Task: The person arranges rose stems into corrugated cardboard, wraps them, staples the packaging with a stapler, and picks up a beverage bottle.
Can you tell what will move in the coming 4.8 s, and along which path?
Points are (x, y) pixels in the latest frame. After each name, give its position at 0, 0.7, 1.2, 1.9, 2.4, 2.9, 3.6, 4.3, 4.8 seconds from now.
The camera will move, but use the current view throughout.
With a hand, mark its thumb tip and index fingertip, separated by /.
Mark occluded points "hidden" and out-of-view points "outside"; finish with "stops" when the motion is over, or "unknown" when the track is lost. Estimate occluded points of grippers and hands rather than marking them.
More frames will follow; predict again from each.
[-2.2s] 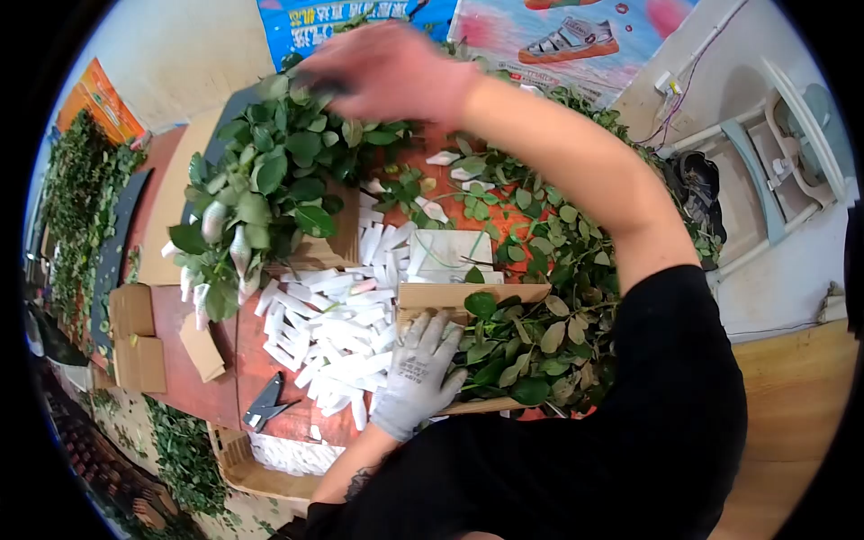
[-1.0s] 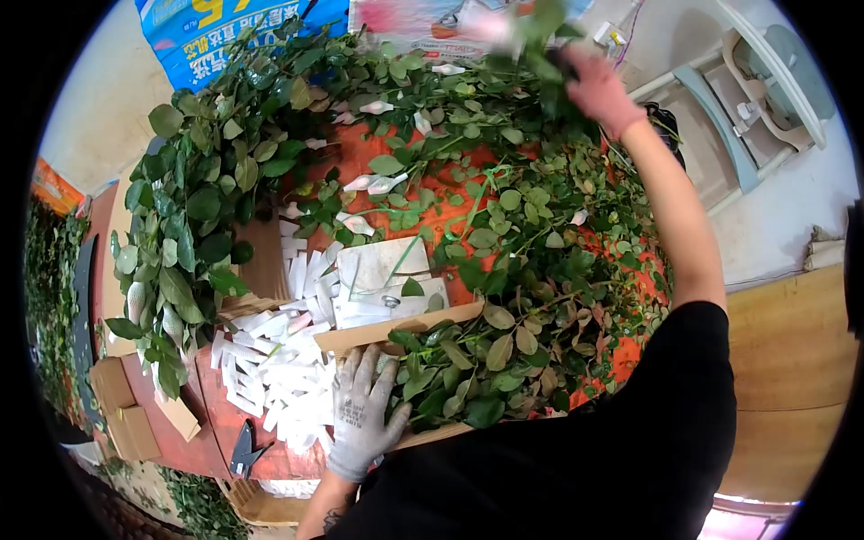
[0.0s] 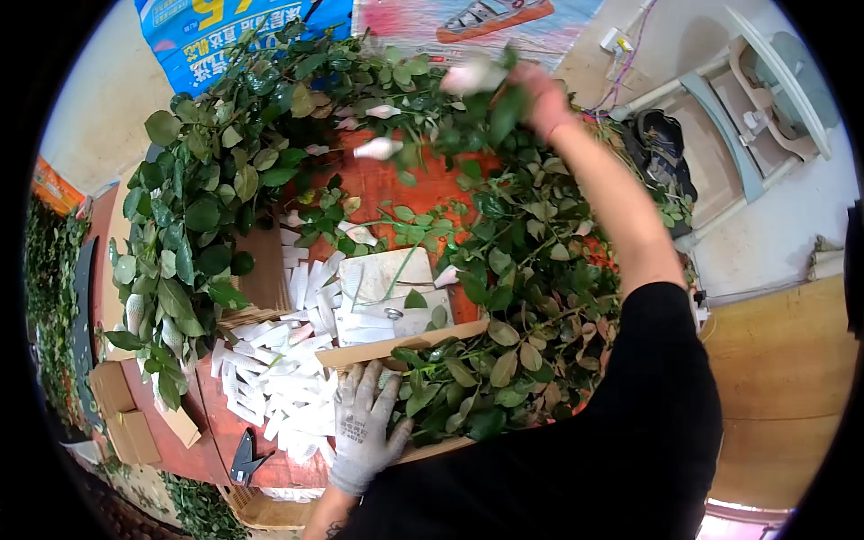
pink rose with leafy stem: (497, 94) (775, 79) (790, 86) (412, 348) (405, 354) (400, 352) (403, 356) (409, 350) (409, 350)
left hand: (408, 425)/(395, 380) (407, 427)/(395, 384) (407, 428)/(395, 388) (402, 412)/(387, 380) (404, 417)/(385, 384) (409, 422)/(393, 387) (404, 428)/(387, 389) (378, 452)/(370, 436) (378, 431)/(377, 407)

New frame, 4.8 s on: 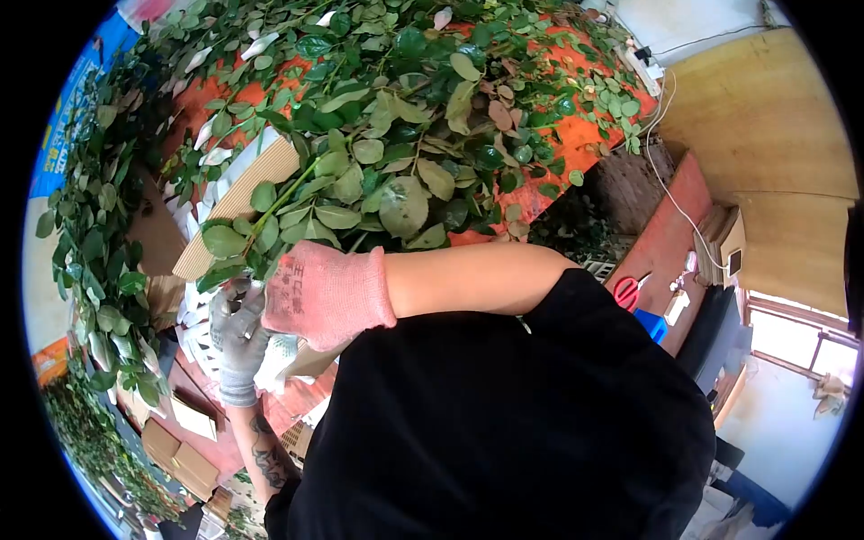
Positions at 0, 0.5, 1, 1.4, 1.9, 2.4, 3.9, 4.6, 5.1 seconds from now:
pink rose with leafy stem: hidden hidden (299, 316) (300, 314) (301, 313) (281, 332) (277, 338) stops
pink rose with leafy stem: hidden hidden (248, 329) (248, 329) (248, 329) (248, 329) (264, 288) (272, 297) (278, 304)
pink rose with leafy stem: hidden hidden (247, 296) (247, 296) (247, 296) (247, 296) hidden (259, 284) (262, 286)
white mesh bud sleeve: hidden hidden (259, 322) (265, 316) (266, 308) (266, 308) (253, 300) hidden hidden
left hand: (273, 319)/(258, 295) (256, 328)/(245, 306) (270, 352)/(261, 332) (265, 345)/(260, 340) (278, 343)/(276, 334) (275, 369)/(268, 353) (257, 333)/(252, 325) (308, 347)/(276, 318) (279, 341)/(259, 315)
right hand: (307, 322)/(292, 307) (307, 294)/(304, 288) (321, 307)/(288, 300) (322, 304)/(288, 293) (321, 304)/(290, 295) (308, 315)/(279, 321) (305, 293)/(276, 279) (289, 280)/(261, 264) (290, 276)/(272, 269)

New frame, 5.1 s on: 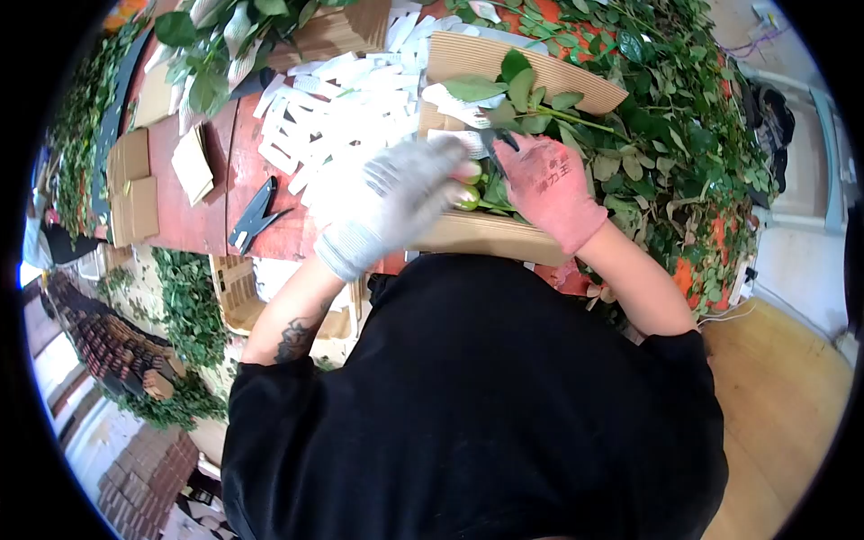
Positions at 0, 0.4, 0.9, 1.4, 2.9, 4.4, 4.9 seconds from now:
pink rose with leafy stem: (520, 105) (520, 105) (520, 105) (520, 105) (520, 105) (492, 103) (492, 103)
pink rose with leafy stem: hidden hidden (498, 116) (495, 123) (479, 120) stops
left hand: (457, 199)/(465, 161) (402, 133)/(408, 118) (479, 216)/(474, 152) (445, 148)/(451, 122) (501, 219)/(487, 148) (452, 99)/(454, 86) (443, 101)/(447, 88)
right hand: (510, 165)/(499, 143) (517, 169)/(505, 145) (514, 145)/(520, 117) (517, 150)/(513, 122) (519, 143)/(502, 116) (519, 123)/(503, 96) (518, 112)/(508, 97)

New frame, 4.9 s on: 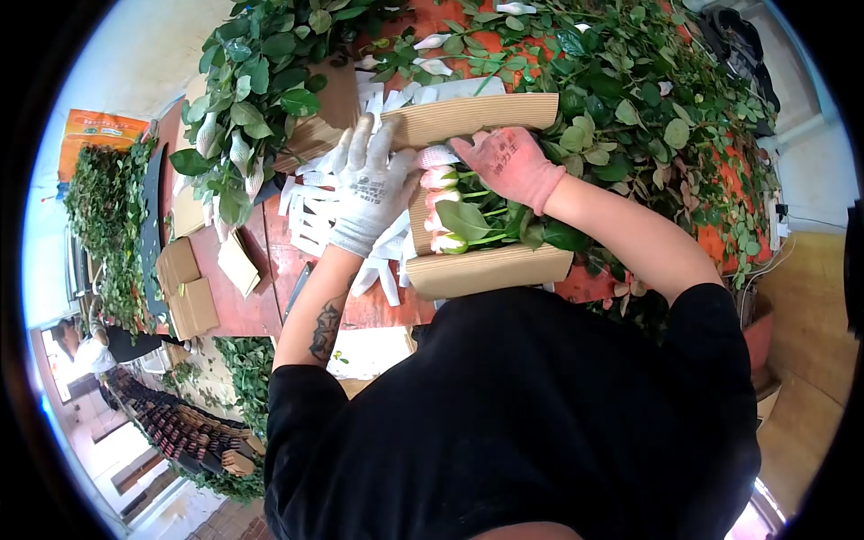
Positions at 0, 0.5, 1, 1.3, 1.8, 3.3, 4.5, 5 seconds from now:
left hand: (411, 169)/(408, 159) (296, 203)/(295, 186) (417, 207)/(444, 180) (379, 183)/(399, 159) (402, 178)/(431, 158) (436, 220)/(432, 200) (431, 247)/(413, 181) (400, 228)/(385, 178)
right hand: (475, 155)/(464, 144) (479, 161)/(460, 147) (477, 158)/(466, 150) (466, 185)/(461, 165) (469, 184)/(461, 167) (475, 246)/(470, 226) (479, 243)/(471, 222) (478, 255)/(477, 232)

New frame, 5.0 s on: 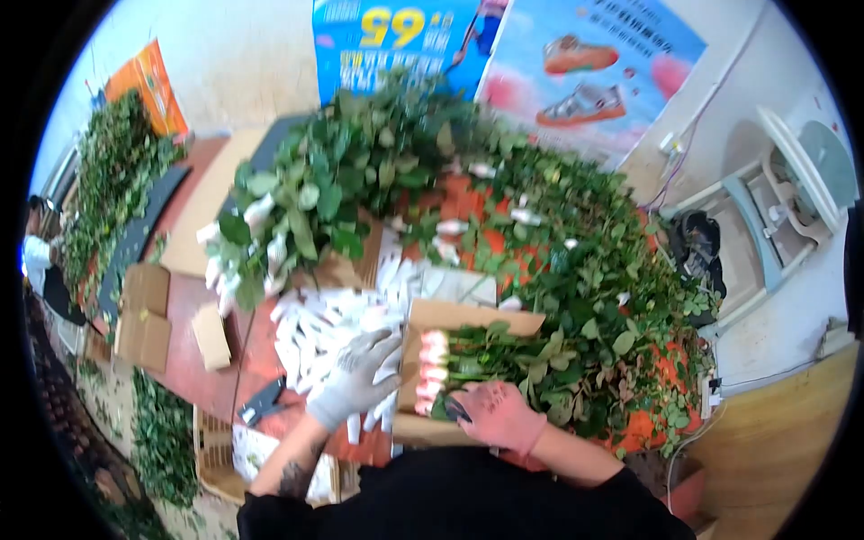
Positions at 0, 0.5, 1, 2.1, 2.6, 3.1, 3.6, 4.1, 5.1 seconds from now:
corrugated cardboard wrapper: (466, 371) (469, 351) (467, 348) (457, 359) (465, 364) (463, 367) (466, 365) stops
left hand: (401, 385)/(403, 343) (473, 430)/(473, 382) (475, 427)/(469, 377) (380, 383)/(381, 353) (401, 395)/(403, 354) (401, 394)/(399, 353) (401, 395)/(400, 354) (403, 395)/(400, 354) (397, 392)/(396, 354)
right hand: (457, 421)/(460, 404) (447, 424)/(451, 402) (448, 421)/(451, 400) (454, 430)/(457, 399) (470, 444)/(472, 405) (467, 444)/(464, 405) (469, 444)/(469, 406) (468, 446)/(471, 406) (465, 443)/(476, 414)

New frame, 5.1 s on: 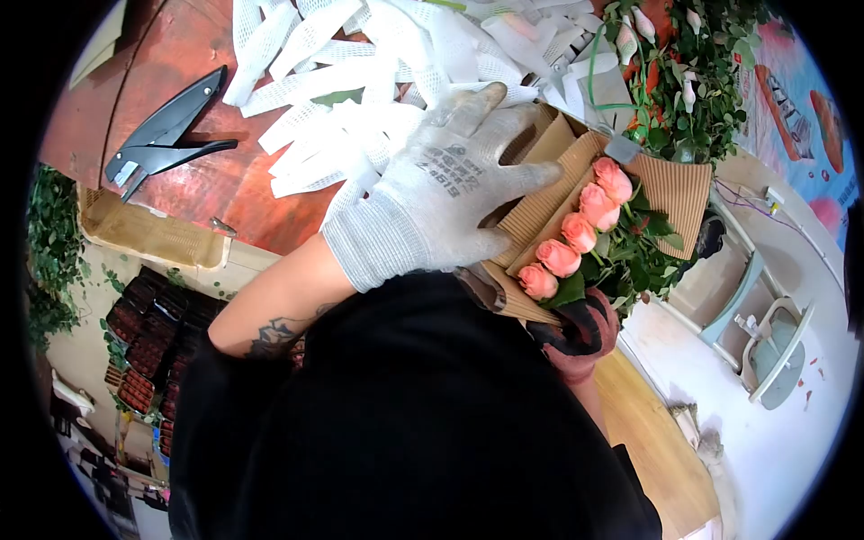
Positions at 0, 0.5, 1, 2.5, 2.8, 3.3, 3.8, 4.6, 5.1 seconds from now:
pink rose with leafy stem: (617, 184) (617, 184) (617, 184) (613, 199) (610, 197) (618, 194) (613, 192) (639, 205) (638, 210)
left hand: (499, 227)/(556, 168) (527, 240)/(586, 177) (521, 186)/(534, 158) (526, 237)/(559, 215) (531, 241)/(562, 210) (536, 244)/(584, 184) (538, 244)/(583, 180) (613, 214)/(643, 219) (593, 209)/(617, 219)
right hand: (529, 338)/(560, 303) (561, 346)/(581, 299) (625, 259)/(645, 228) (610, 227)/(634, 214) (608, 233)/(637, 218) (619, 227)/(640, 214) (614, 225)/(633, 209) (620, 244)/(640, 230) (584, 266)/(600, 248)

